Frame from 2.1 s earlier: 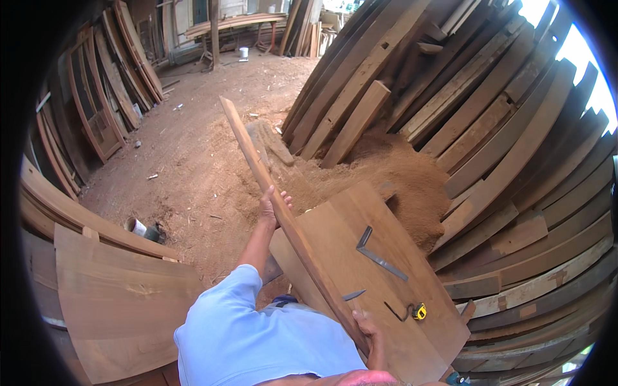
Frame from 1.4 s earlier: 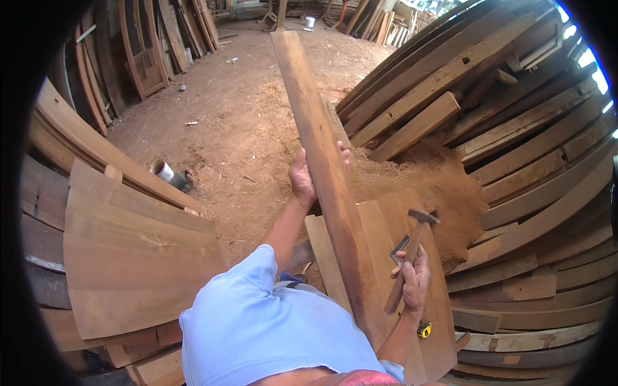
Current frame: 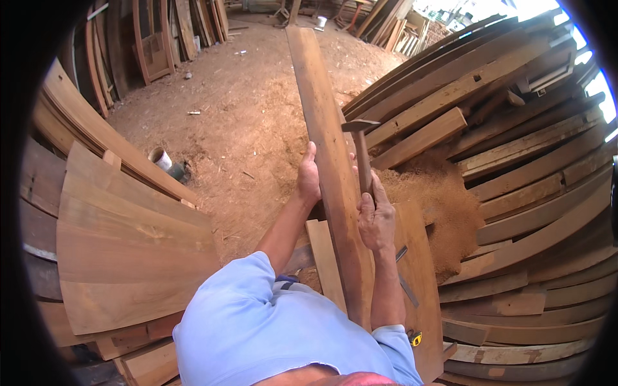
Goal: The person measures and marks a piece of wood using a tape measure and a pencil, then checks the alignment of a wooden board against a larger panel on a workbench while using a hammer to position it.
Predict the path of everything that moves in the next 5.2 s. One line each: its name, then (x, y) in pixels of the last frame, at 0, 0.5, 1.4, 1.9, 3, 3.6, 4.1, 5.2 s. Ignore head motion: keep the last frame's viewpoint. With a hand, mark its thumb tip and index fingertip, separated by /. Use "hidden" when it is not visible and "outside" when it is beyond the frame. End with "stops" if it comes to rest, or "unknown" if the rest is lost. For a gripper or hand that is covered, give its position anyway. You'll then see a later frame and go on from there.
long wooden board: (337, 188) (340, 194) (316, 223) (327, 264) (328, 282) (341, 319) (344, 333) (339, 286)
wooden-handled hammer: (363, 164) (357, 171) (384, 266) (382, 295) stops
left hand: (309, 139)/(342, 138) (316, 142)/(346, 142) (284, 158)/(311, 159) (287, 156)/(300, 159) (309, 194)/(304, 172) (311, 291)/(345, 289) (316, 299)/(344, 307) (338, 330)/(359, 308)
right hand: (366, 194)/(371, 173) (366, 196)/(370, 177) (380, 281)/(387, 274) (353, 333)/(352, 326) (359, 319)/(367, 319) (358, 373)/(362, 385) (351, 378)/(344, 382) (349, 367)/(374, 356)

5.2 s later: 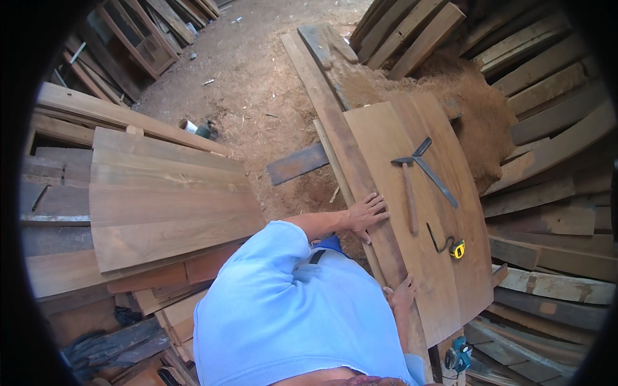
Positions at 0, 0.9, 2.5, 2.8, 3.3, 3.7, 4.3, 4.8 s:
long wooden board: (365, 193) (367, 181) (363, 197) (367, 223) (369, 229) stops
left hand: (368, 241)/(388, 214) (334, 113)/(333, 117) (329, 120)/(327, 124) (316, 114)/(315, 116) (313, 110)/(314, 111) stops
right hand: (386, 291)/(412, 276) (386, 278)/(411, 269) (376, 281)/(402, 272) (372, 275)/(401, 270) (376, 284)/(403, 281) stops

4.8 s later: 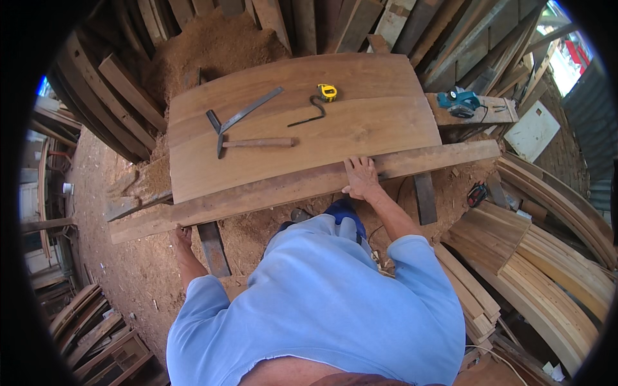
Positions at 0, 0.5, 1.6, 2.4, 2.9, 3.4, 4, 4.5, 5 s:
long wooden board: (290, 186) (290, 186) (267, 193) (239, 196) (240, 193) (239, 194) (238, 193) (238, 194) (250, 194)
left hand: (176, 222)/(178, 222) (176, 222)/(178, 222) (177, 227)/(180, 225) (184, 221)/(185, 220) (183, 220)/(186, 219) (184, 220)/(185, 220) (183, 220)/(185, 220) (183, 220)/(185, 221) (237, 192)/(221, 182)
right hand: (346, 190)/(350, 161) (346, 190)/(349, 160) (349, 187)/(349, 157) (360, 184)/(358, 152) stops

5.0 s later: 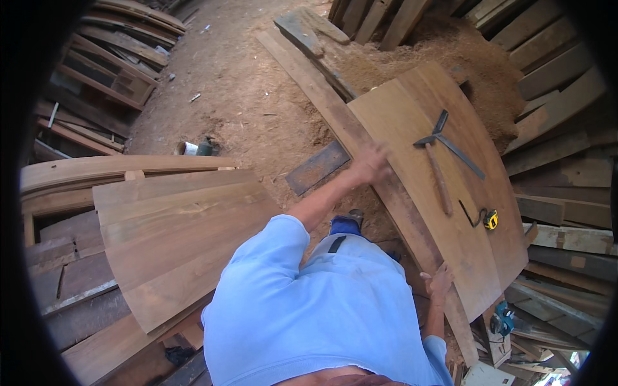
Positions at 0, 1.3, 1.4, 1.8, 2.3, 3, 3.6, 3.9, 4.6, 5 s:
long wooden board: (384, 181) (424, 255) (423, 255) (424, 260) (423, 256) (420, 257) (406, 244) (422, 258) (419, 246) (397, 205)
left hand: (386, 171)/(391, 151) (387, 221)/(411, 216) stops
right hand: (421, 276)/(446, 263) (448, 337)/(442, 335) (450, 334)/(444, 333) (449, 328)/(445, 327) (448, 327)/(444, 326) (447, 328)/(443, 327) (447, 329)/(443, 328) (449, 329)/(444, 327) (417, 267)/(441, 260) (417, 271)/(443, 260)

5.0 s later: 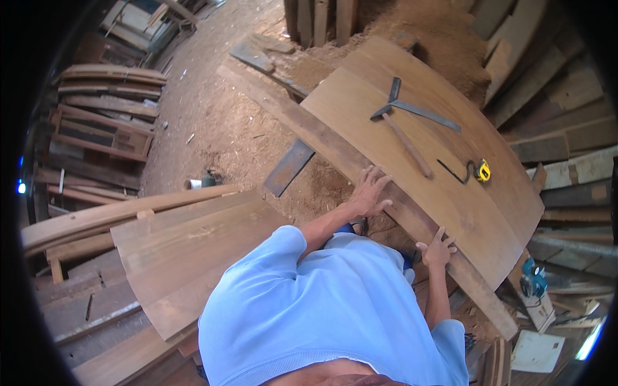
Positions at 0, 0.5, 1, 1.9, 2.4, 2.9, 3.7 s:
long wooden board: (377, 183) (366, 165) (359, 161) stops
left hand: (385, 200)/(388, 175) (280, 133)/(277, 132) (290, 120)/(291, 122) (289, 121)/(290, 123) (291, 120)/(291, 122) (291, 121)/(291, 124) (368, 173)/(370, 151)

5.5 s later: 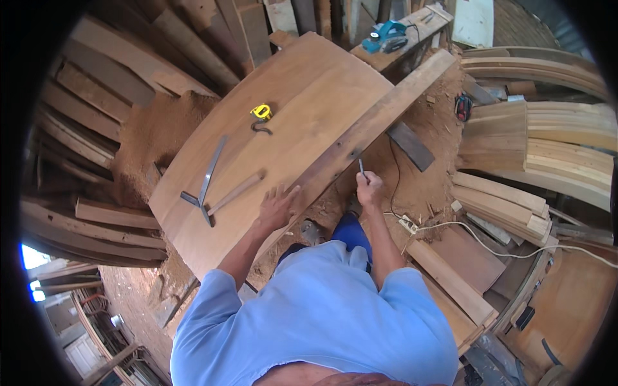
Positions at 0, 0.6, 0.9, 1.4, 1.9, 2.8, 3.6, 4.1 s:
long wooden board: (326, 170) (341, 158) (340, 162) (339, 163) (339, 162) (339, 161) (321, 173) (314, 180)
pencil: (362, 168) (423, 128) (423, 114) (412, 116) (392, 137) (396, 130) (319, 205) (302, 224)
left hand: (293, 215)/(297, 185) (301, 216)/(312, 192) (300, 218)/(311, 195) (298, 217)/(311, 196) (298, 217)/(311, 196) (298, 210)/(313, 190) (312, 195)/(324, 185) (315, 191)/(323, 183)
right hand: (361, 172)/(361, 174) (424, 127)/(423, 125) (422, 112)/(423, 110) (412, 114)/(412, 112) (393, 134)/(392, 134) (395, 128)/(396, 128) (319, 205)/(324, 201) (300, 227)/(304, 225)

